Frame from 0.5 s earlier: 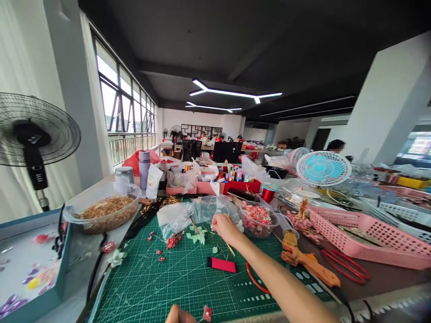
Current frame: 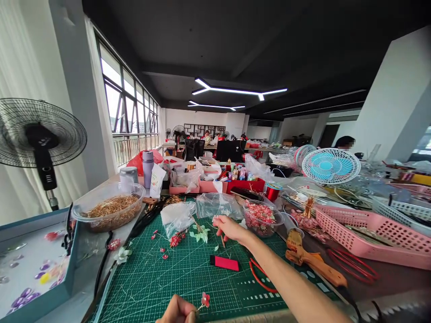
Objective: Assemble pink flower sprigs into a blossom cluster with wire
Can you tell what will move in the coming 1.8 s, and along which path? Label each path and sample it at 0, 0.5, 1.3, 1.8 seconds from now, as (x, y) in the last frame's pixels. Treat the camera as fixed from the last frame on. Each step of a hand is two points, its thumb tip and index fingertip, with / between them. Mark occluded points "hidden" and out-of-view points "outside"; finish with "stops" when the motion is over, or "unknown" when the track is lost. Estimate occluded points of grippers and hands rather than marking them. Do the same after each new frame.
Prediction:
pink flower sprig on gold wire: hidden (221, 280) (232, 250) (237, 234)
bundle of white-tipped gold wire stamens: (222, 237) (221, 235) (220, 222) (222, 222)
right hand: (211, 220)/(212, 224) (212, 221)/(214, 227) (216, 199)/(219, 204) (228, 277)/(235, 278)

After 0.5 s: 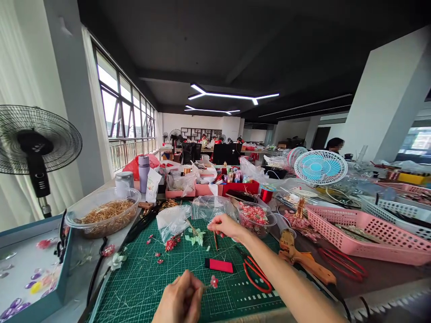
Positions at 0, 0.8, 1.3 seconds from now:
pink flower sprig on gold wire: (214, 282) (226, 252) (229, 235)
bundle of white-tipped gold wire stamens: (215, 238) (214, 225) (215, 225)
left hand: (211, 283)/(206, 297) (231, 239)/(228, 246) (225, 236)/(220, 247)
right hand: (207, 224)/(209, 230) (211, 202)/(213, 207) (220, 278)/(227, 279)

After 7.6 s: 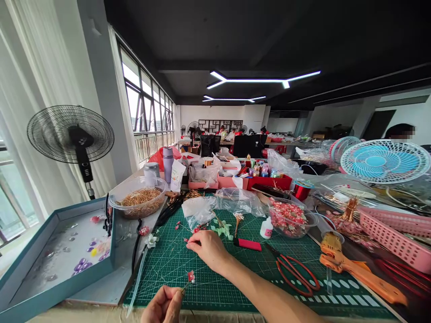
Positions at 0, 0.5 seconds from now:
small pink flower sprig: (188, 245) (196, 234)

